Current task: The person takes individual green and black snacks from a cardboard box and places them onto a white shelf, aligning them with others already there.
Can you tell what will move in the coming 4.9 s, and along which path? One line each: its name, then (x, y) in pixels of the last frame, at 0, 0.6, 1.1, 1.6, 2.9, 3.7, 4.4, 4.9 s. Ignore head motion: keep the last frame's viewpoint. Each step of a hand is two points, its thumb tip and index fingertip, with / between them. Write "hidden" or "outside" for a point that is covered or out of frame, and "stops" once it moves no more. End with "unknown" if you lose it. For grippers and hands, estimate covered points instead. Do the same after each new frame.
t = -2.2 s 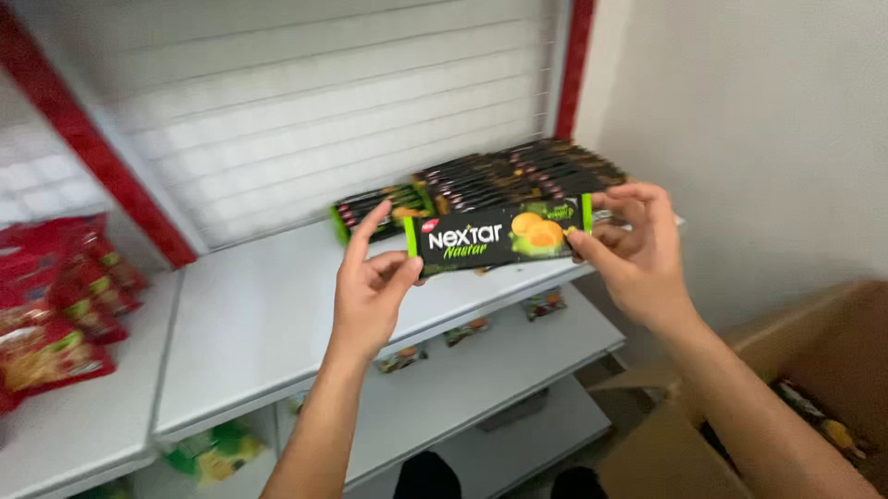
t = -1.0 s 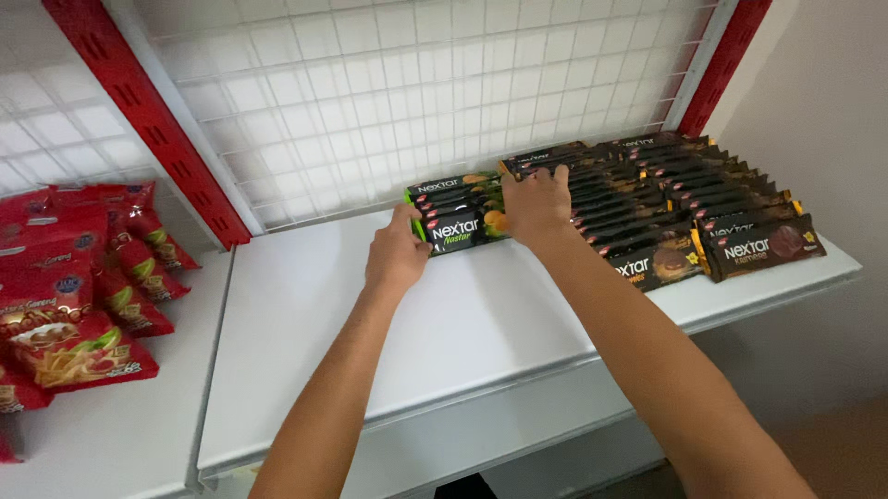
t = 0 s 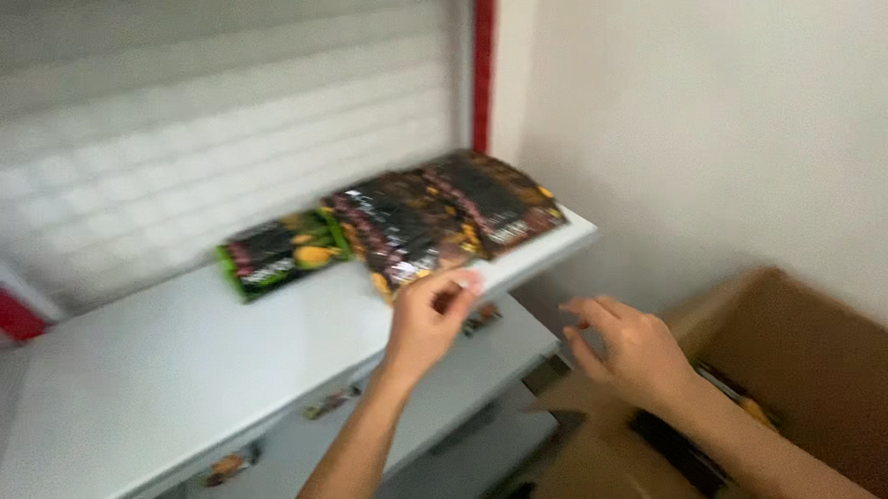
green and black Nextar snack pack: hidden (706, 414) (694, 434) (738, 391) (596, 273) (276, 268) (281, 271) (270, 263)
left hand: (476, 287)/(479, 279) (707, 380)/(708, 375) (683, 384)/(687, 382) (692, 382)/(697, 378) (525, 282)/(503, 228) (218, 305)/(181, 266) (234, 293)/(225, 281) (224, 286)/(218, 285)
right hand: (569, 331)/(564, 312) (729, 427)/(726, 420) (724, 471)/(713, 446) (762, 441)/(766, 401) (695, 293)/(704, 269) (346, 276)/(334, 223) (333, 252)/(328, 237) (323, 238)/(323, 235)

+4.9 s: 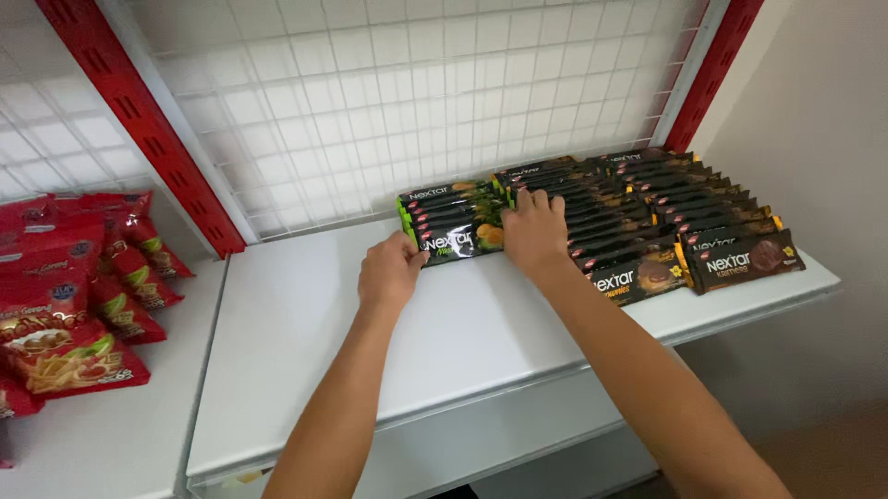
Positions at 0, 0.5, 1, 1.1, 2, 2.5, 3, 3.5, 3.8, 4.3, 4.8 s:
green and black Nextar snack pack: (461, 243) (477, 251) stops
green and black Nextar snack pack: outside outside outside outside outside outside outside outside outside outside (600, 329)
left hand: (423, 258)/(414, 254) (423, 263)/(421, 261) (746, 375)/(755, 370) (868, 429)/(871, 429) outside outside outside outside outside (741, 403)/(749, 379) (491, 343)/(483, 312)
right hand: (516, 228)/(514, 224) (539, 246)/(534, 238) outside outside outside outside outside outside outside outside (714, 355)/(743, 308)

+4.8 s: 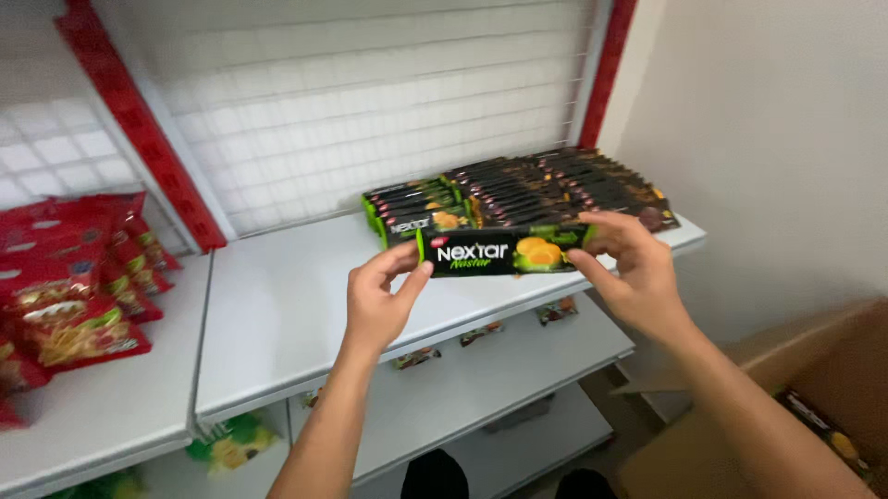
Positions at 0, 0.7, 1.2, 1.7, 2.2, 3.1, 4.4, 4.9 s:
green and black Nextar snack pack: (505, 251) (425, 235) (416, 227) (419, 238) stops
green and black Nextar snack pack: (761, 472) (761, 472) (761, 472) (761, 472) (761, 472) (761, 472) outside outside
left hand: (429, 267)/(421, 244) (381, 238)/(373, 230) (377, 234)/(368, 232) (372, 218)/(369, 224) (553, 263)/(555, 250) (768, 383)/(772, 378) (796, 372)/(784, 328) (768, 269)/(765, 239)
right hand: (574, 253)/(584, 217) (465, 223)/(461, 213) (454, 206)/(454, 199) (458, 216)/(458, 209) (639, 290)/(634, 265) (825, 488)/(819, 479) outside outside

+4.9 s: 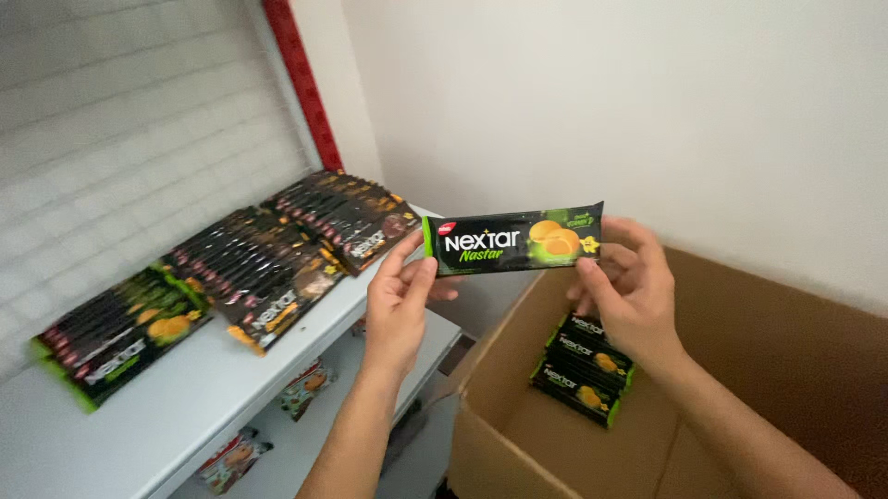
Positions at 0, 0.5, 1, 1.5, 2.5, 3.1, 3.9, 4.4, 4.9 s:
green and black Nextar snack pack: (513, 240) (353, 317) (132, 343) (156, 351) (140, 342) (134, 352) stops
left hand: (432, 263)/(427, 232) (219, 340)/(231, 344) (24, 419)/(13, 399) (87, 400)/(83, 397) (63, 391)/(63, 385) (246, 354)/(251, 347) (511, 351)/(511, 348) (503, 353)/(503, 350) (506, 357)/(508, 357)
right hand: (587, 263)/(605, 223) (405, 316)/(413, 295) (175, 319)/(155, 288) (185, 320)/(179, 303) (175, 320)/(189, 312) (338, 350)/(322, 345) (616, 339)/(612, 339) (605, 421)/(584, 392) (599, 407)/(590, 383)

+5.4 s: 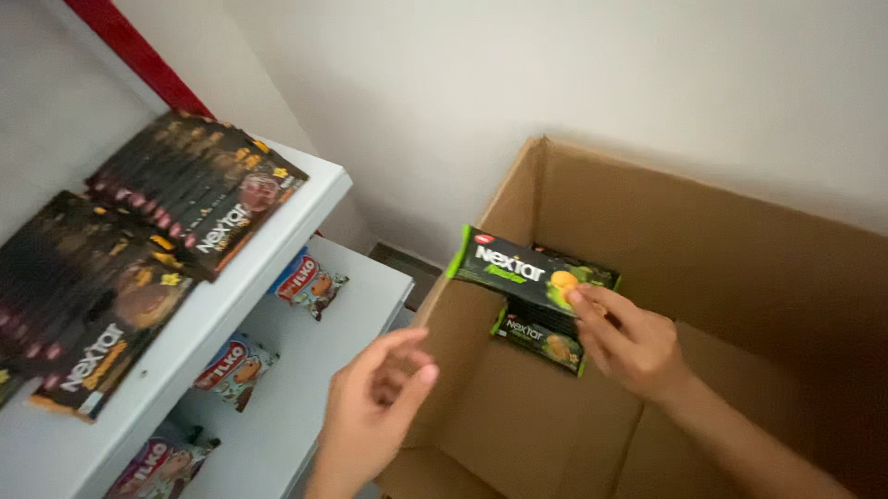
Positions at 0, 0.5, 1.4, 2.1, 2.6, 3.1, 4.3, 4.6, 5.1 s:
green and black Nextar snack pack: (527, 273) (317, 297) (26, 483) outside outside outside outside stops
left hand: (433, 370)/(428, 335) (347, 323)/(336, 284) outside outside outside outside (347, 428)/(354, 412) (414, 399)/(421, 387) (410, 388)/(416, 384)
right hand: (586, 320)/(574, 296) (399, 404)/(383, 361) outside outside outside outside (497, 330)/(489, 317) (572, 331)/(566, 321) (558, 374)/(553, 349)

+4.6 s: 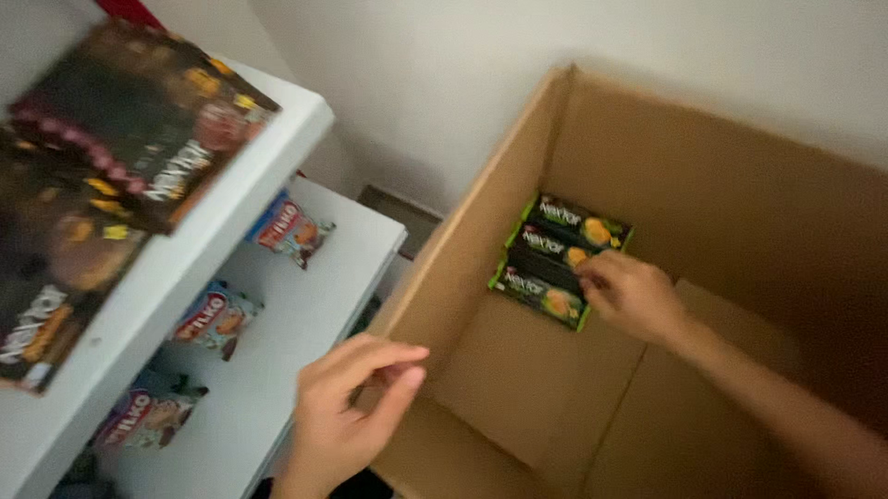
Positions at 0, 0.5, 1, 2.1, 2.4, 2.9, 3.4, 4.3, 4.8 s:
green and black Nextar snack pack: (540, 292) (540, 292) (548, 277) outside outside outside outside outside outside
left hand: (419, 369)/(428, 356) (413, 354)/(420, 349) (425, 369)/(431, 355) outside outside outside outside outside (160, 460)/(166, 437)
right hand: (585, 285)/(579, 274) (559, 324)/(555, 299) (591, 321)/(582, 301) (170, 487)/(148, 441) outside outside outside outside (329, 335)/(303, 309)

